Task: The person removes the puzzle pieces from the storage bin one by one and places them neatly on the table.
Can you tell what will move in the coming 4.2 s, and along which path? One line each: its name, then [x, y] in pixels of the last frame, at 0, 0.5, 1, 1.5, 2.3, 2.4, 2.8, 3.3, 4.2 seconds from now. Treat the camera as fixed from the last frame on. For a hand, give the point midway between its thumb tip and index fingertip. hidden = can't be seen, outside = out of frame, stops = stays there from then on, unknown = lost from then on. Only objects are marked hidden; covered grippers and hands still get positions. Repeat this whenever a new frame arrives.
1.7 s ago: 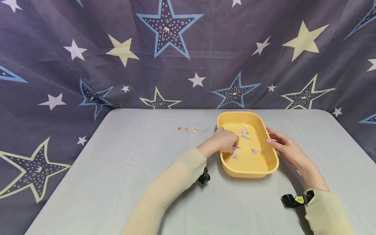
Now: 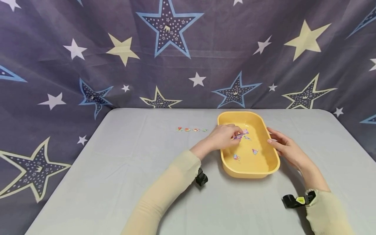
purple figure puzzle piece: [239, 136] [227, 125] [201, 123] [184, 121] [174, 129] [173, 129] [170, 129] stops
left hand: [236, 136] [224, 125] [199, 122] [182, 121] [170, 128] [169, 129] [166, 129] [168, 127] [209, 127]

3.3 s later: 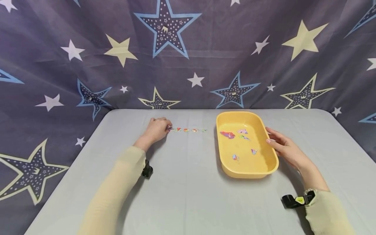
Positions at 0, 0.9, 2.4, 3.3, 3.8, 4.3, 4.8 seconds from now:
small blue and pink puzzle piece: [235, 157] [235, 157] hidden hidden [239, 149] [230, 136] [214, 132]
left hand: [167, 128] [207, 127] [235, 160] [234, 159] [234, 150] [226, 138] [212, 133]

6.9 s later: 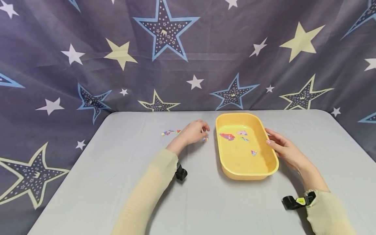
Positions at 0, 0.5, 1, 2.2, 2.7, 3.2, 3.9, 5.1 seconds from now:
small blue and pink puzzle piece: [254, 153] [254, 153] [254, 153] [254, 153] hidden hidden hidden [235, 137]
left hand: [204, 132] [217, 128] [237, 140] [249, 156] [247, 156] [247, 157] [245, 156] [233, 140]

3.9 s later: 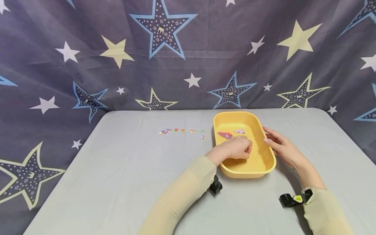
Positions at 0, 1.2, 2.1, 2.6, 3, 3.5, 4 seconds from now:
small blue and pink puzzle piece: hidden [233, 136] [203, 131] [195, 133] [195, 136] stops
left hand: [243, 154] [230, 139] [204, 132] [196, 132] [193, 136] [193, 137] [196, 129]

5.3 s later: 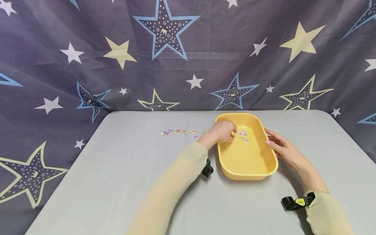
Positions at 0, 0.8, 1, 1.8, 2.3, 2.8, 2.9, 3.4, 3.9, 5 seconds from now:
large red puzzle piece: hidden hidden hidden [236, 131] [235, 129] [227, 126] [224, 125] [208, 127] [197, 131] [186, 137]
left hand: [230, 135] [226, 138] [227, 138] [234, 132] [236, 129] [228, 125] [225, 125] [209, 127] [198, 131] [185, 137]

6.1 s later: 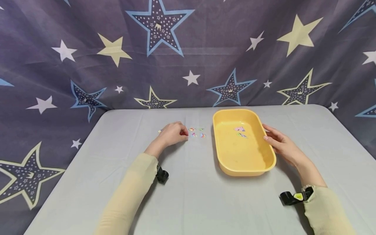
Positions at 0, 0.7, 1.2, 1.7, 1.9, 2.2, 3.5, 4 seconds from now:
left hand: [184, 136] [211, 124] [232, 129] [242, 132] [242, 134] [241, 137] [240, 138] [235, 135]

